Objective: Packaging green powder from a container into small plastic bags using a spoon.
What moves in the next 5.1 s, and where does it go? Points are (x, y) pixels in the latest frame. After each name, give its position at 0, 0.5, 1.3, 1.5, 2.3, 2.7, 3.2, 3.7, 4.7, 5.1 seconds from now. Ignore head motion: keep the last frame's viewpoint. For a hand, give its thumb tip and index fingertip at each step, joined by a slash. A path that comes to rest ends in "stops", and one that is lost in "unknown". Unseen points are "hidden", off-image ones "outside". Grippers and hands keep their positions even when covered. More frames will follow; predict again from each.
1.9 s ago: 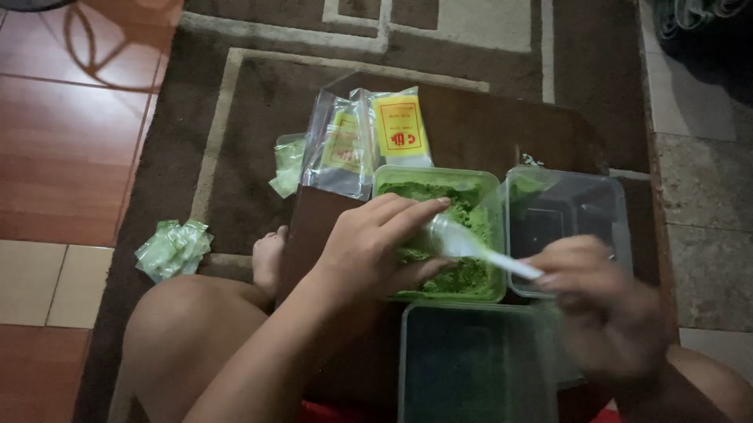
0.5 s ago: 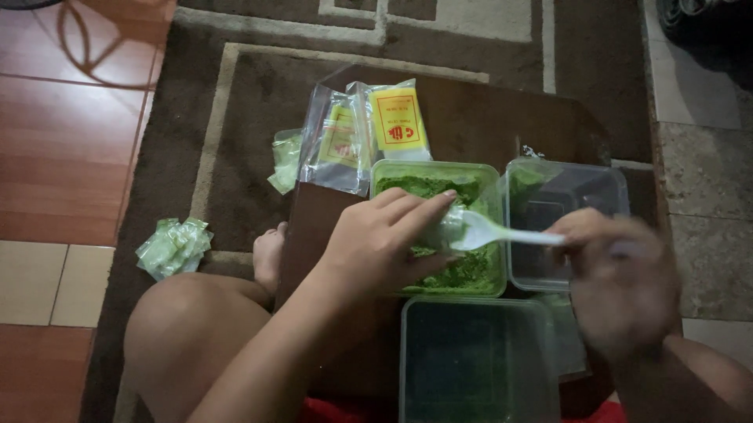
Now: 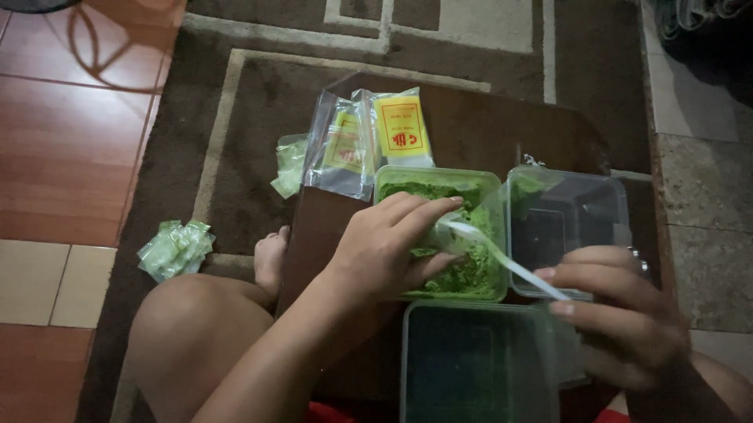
white plastic spoon: (513, 266) (572, 209) (528, 224) (528, 222) (524, 223) (525, 222) (524, 223) (504, 244) (506, 260) (515, 279)
small clear plastic bag: (440, 235) (400, 205) (403, 199) (407, 206) (401, 211) (396, 206) (391, 219) (380, 211) (437, 242) (441, 246)
left hand: (457, 253)/(456, 200) (411, 221)/(428, 186) (419, 237)/(424, 166) (430, 251)/(421, 204) (424, 229)/(431, 217) (411, 233)/(417, 192) (428, 244)/(415, 215) (416, 242)/(403, 203) (462, 261)/(446, 209) (466, 262)/(449, 208)
right hand: (556, 333)/(565, 311) (651, 233)/(640, 216) (575, 238)/(563, 229) (577, 236)/(567, 223) (570, 236)/(560, 224) (570, 236)/(560, 223) (568, 236)/(558, 225) (533, 256)/(522, 248) (548, 314)/(558, 291) (555, 338)/(556, 322)

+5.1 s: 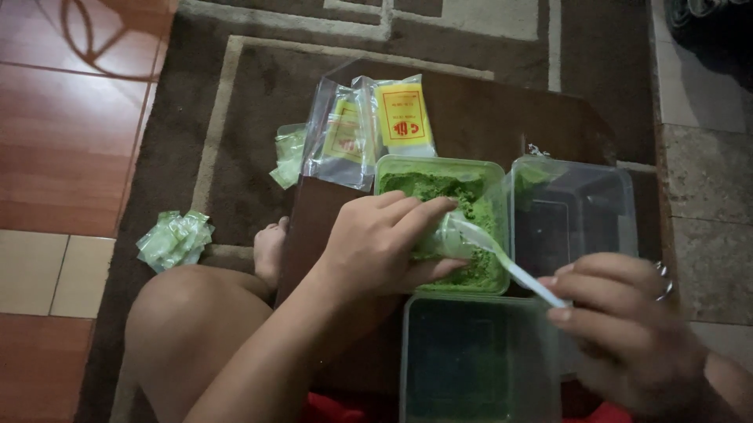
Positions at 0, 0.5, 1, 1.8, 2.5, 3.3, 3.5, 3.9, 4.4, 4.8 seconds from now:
white plastic spoon: (518, 273) (545, 288) (531, 281) (544, 276) (529, 285) (501, 282) (543, 281) (531, 281) (528, 282) (509, 277)
small clear plastic bag: (442, 239) (444, 240) (444, 247) (446, 256) (442, 253) (452, 257) (452, 255) (462, 259) stops
left hand: (468, 255)/(451, 199) (468, 255)/(452, 202) (470, 261)/(456, 206) (467, 280)/(463, 213) (463, 276)/(463, 215) (467, 277)/(465, 220) (469, 274)/(465, 218) (474, 278)/(476, 219) stops
right hand: (558, 333)/(560, 317) (590, 360)/(602, 348) (589, 316)/(597, 315) (603, 290)/(591, 283) (591, 353)/(592, 338) (537, 325)/(546, 305) (582, 304)/(590, 292) (572, 334)/(582, 303) (585, 332)/(578, 313) (547, 312)/(551, 296)

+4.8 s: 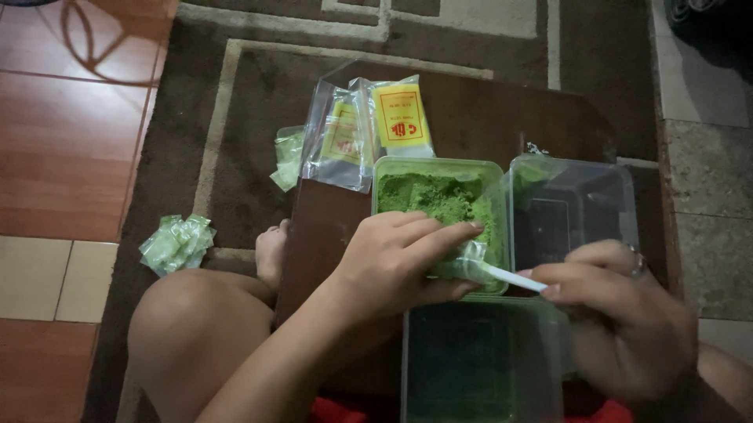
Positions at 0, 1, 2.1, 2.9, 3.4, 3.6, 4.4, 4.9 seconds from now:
white plastic spoon: (508, 277) (542, 282) (538, 297) (514, 294) (535, 294) (546, 297) (516, 298) (540, 276)
left hand: (473, 279)/(476, 224) (471, 289)/(476, 220) (468, 315)/(486, 246) (469, 302)/(484, 238) (477, 290)/(482, 232) (476, 282)/(481, 224) (460, 269)/(477, 223) (461, 278)/(475, 223)
right hand: (548, 312)/(551, 295) (619, 330)/(592, 319) (607, 358)/(606, 336) (552, 336)/(561, 317) (587, 326)/(601, 322) (593, 330)/(626, 337) (552, 345)/(573, 338) (603, 297)/(600, 288)

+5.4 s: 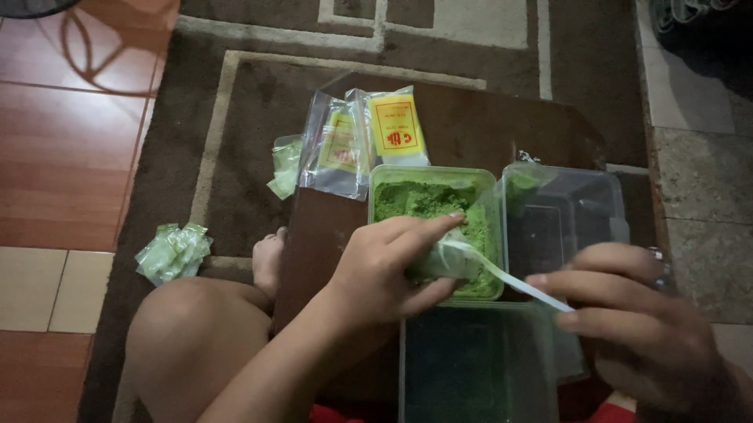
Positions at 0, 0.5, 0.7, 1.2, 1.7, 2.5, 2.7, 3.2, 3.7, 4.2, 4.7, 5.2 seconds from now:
white plastic spoon: (518, 284) (524, 287) (495, 296) (520, 283) (495, 289) (503, 299) (515, 298) (490, 310) (515, 294) (530, 293) (521, 288) (541, 277)
small clear plastic bag: (445, 258) (442, 266) (443, 269) (444, 268) (443, 269) (444, 269) (444, 270) (443, 274) (449, 258) (449, 259) (447, 261) (438, 256)
left hand: (451, 274)/(458, 214) (455, 286)/(466, 225) (458, 294)/(470, 232) (455, 289)/(466, 230) (458, 285)/(457, 244) (463, 280)/(456, 237) (467, 279)/(456, 236) (469, 290)/(454, 238) (449, 275)/(459, 217) (444, 279)/(459, 231) (462, 298)/(457, 233) (457, 296)/(452, 225)
right hand: (575, 330)/(568, 327) (597, 352)/(589, 324) (548, 334)/(546, 327) (566, 330)/(594, 314) (550, 318)/(542, 309) (548, 348)/(562, 337) (559, 341)/(585, 332) (533, 387)/(528, 354) (562, 352)/(574, 348) (580, 330)/(589, 328) (572, 320)/(562, 307) (614, 297)/(628, 295)

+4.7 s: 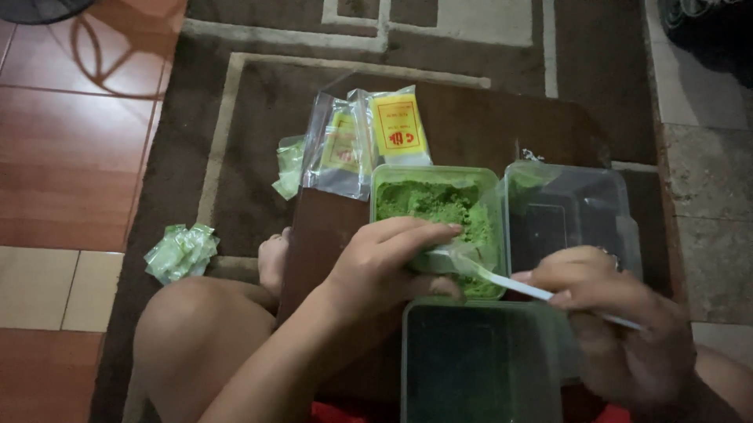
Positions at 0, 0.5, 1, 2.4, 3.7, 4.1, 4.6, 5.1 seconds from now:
white plastic spoon: (518, 286) (539, 274) (511, 280) (542, 285) (546, 279) (539, 280) (520, 292) (537, 290)
small clear plastic bag: (445, 260) (435, 255) (437, 257) (449, 270) (450, 264) (447, 269) (445, 269) (448, 276)
left hand: (460, 297)/(453, 232) (456, 295)/(448, 224) (453, 292)/(451, 229) (456, 314)/(463, 249) (443, 283)/(461, 233) (448, 285)/(464, 242) (454, 289)/(468, 244) (460, 298)/(469, 253)
right hand: (569, 317)/(559, 304) (612, 293)/(624, 291) (557, 326)/(555, 303) (657, 317)/(626, 310) (592, 307)/(625, 289) (596, 334)/(605, 299) (563, 317)/(571, 311) (590, 305)/(608, 299)

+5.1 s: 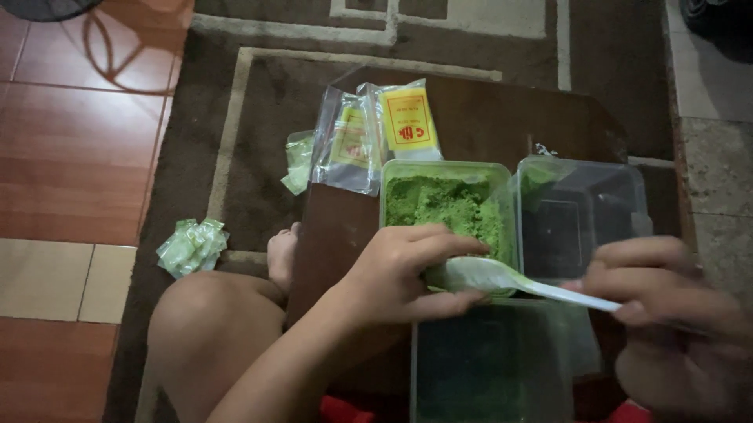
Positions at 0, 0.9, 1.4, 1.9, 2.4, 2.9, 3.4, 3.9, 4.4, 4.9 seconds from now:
white plastic spoon: (553, 291) (520, 320) (641, 297) (492, 260) (509, 228) (585, 221) (510, 279) (508, 247) (581, 211) (525, 271)
small clear plastic bag: (459, 275) (470, 275) (452, 261) (371, 186) (365, 176) (437, 248) (447, 250) (409, 210) (424, 226) (439, 241)
left hand: (472, 298)/(481, 252) (470, 311)/(491, 252) (433, 300)/(482, 241) (350, 182)/(392, 141) (354, 177)/(374, 150) (442, 279)/(448, 221) (450, 274)/(461, 221) (427, 236)/(416, 179) (446, 251)/(438, 197) (450, 269)/(456, 212)
right hand: (609, 308)/(629, 303) (560, 394)/(562, 392) (710, 321)/(721, 309) (529, 280)/(510, 264) (550, 222)/(534, 217) (675, 212)/(646, 210) (560, 331)/(547, 318) (542, 253)/(527, 244) (664, 203)/(651, 196) (585, 331)/(586, 316)

